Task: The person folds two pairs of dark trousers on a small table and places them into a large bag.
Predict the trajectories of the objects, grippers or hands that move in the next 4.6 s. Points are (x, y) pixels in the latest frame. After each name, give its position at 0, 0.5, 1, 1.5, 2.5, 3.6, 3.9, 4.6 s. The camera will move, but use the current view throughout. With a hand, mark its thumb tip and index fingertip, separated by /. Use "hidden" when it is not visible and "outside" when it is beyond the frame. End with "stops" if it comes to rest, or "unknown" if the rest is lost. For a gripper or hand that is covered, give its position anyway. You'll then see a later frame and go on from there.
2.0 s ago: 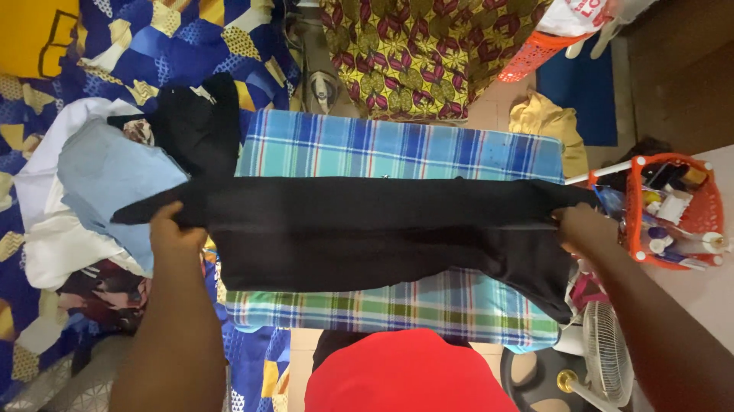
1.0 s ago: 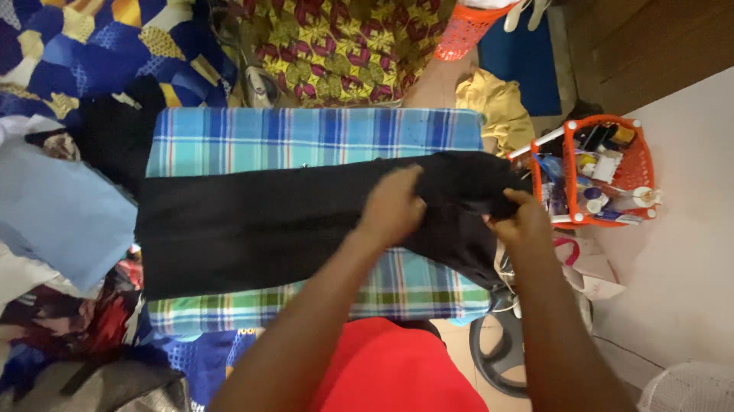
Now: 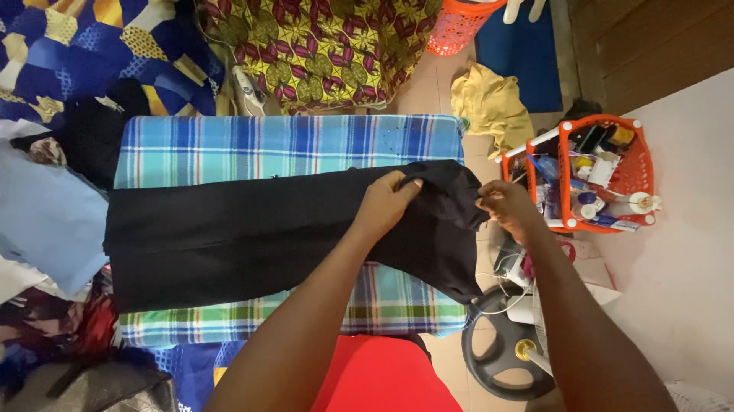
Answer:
black garment: (298, 235) (308, 235) (318, 231) (301, 233) (289, 236) (295, 250) (285, 243) (299, 237)
left hand: (418, 181)/(409, 188) (410, 195)/(401, 201) (322, 184)/(319, 178) (169, 279)/(152, 278) (87, 280)/(99, 262) (136, 244)/(144, 244) (92, 223)/(95, 209) (109, 308)/(87, 335)
right hand: (475, 203)/(477, 197) (496, 169)/(503, 170) (420, 204)/(435, 175) (400, 238)/(401, 226) (402, 274)/(397, 274) (396, 200)/(389, 211) (402, 176)/(395, 178) (467, 265)/(461, 270)

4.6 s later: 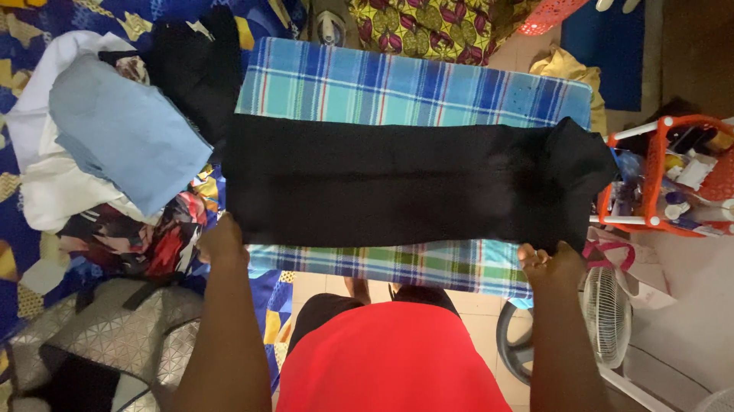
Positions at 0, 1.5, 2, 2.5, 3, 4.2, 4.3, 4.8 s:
black garment: (407, 185) (415, 168) (406, 156) (392, 170) (389, 168) (468, 170) (486, 175) (474, 175)
left hand: (228, 218)/(203, 240) (203, 167)/(205, 161) (222, 196)/(214, 194) (207, 176)/(208, 169) (226, 186)/(236, 185) (455, 204)/(462, 166) (479, 219)/(484, 172) (369, 163)/(345, 163)
right hand: (561, 244)/(551, 248) (575, 161)/(551, 160) (390, 185)/(393, 162) (264, 178)/(258, 155) (263, 168)/(265, 147) (477, 156)/(475, 152) (505, 169)/(505, 165) (536, 206)/(531, 204)

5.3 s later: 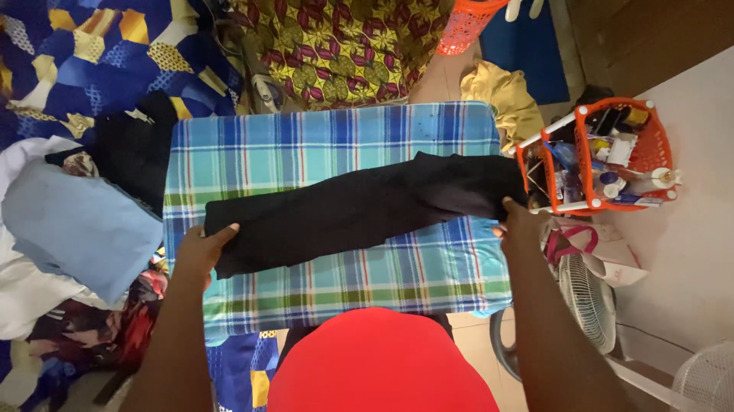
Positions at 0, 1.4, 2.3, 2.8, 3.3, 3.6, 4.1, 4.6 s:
black garment: (367, 208) (268, 218) (258, 225) (279, 228) (282, 231) (234, 256) (79, 403) outside
left hand: (234, 227)/(226, 229) (205, 214)/(220, 210) (215, 226)/(177, 210) (263, 221)/(254, 212) (222, 246)/(217, 241) (172, 288)/(159, 278) outside outside
right hand: (509, 200)/(528, 205) (205, 271)/(199, 234) (320, 216)/(342, 197) (331, 203)/(345, 200) (326, 200)/(332, 189) (280, 214)/(278, 201) (114, 334)/(114, 316) outside

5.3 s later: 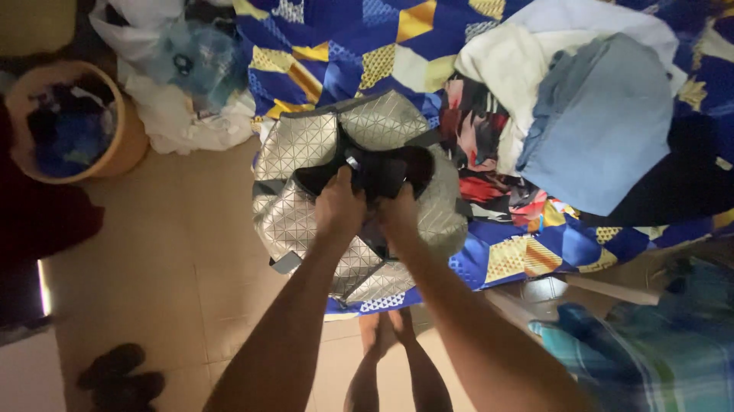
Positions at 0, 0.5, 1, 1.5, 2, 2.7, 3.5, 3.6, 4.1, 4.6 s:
black garment: (378, 175) (369, 185) (376, 153) (355, 158) (363, 192) (367, 184) (367, 212) stops
large silver geometric-patterned bag: (356, 200) (344, 201) (337, 201) (323, 194) (317, 214) (324, 211) (344, 198) (346, 205) (348, 255) (348, 255)
left hand: (362, 192)/(351, 177) (367, 197)/(354, 188) (368, 174)/(343, 151) (421, 201)/(414, 168) (432, 200)/(426, 171) (380, 223)/(343, 174) (379, 265)/(368, 265) (378, 257)/(374, 254) (445, 277)/(447, 263) (515, 249)/(512, 234)
right hand: (382, 200)/(390, 188) (424, 181)/(431, 174) (430, 171)/(437, 175) (424, 162)/(433, 134) (445, 170)/(436, 158) (399, 167)/(410, 173) (402, 248)/(424, 250) (404, 245)/(417, 249) (529, 289)/(500, 277) (639, 269)/(594, 253)

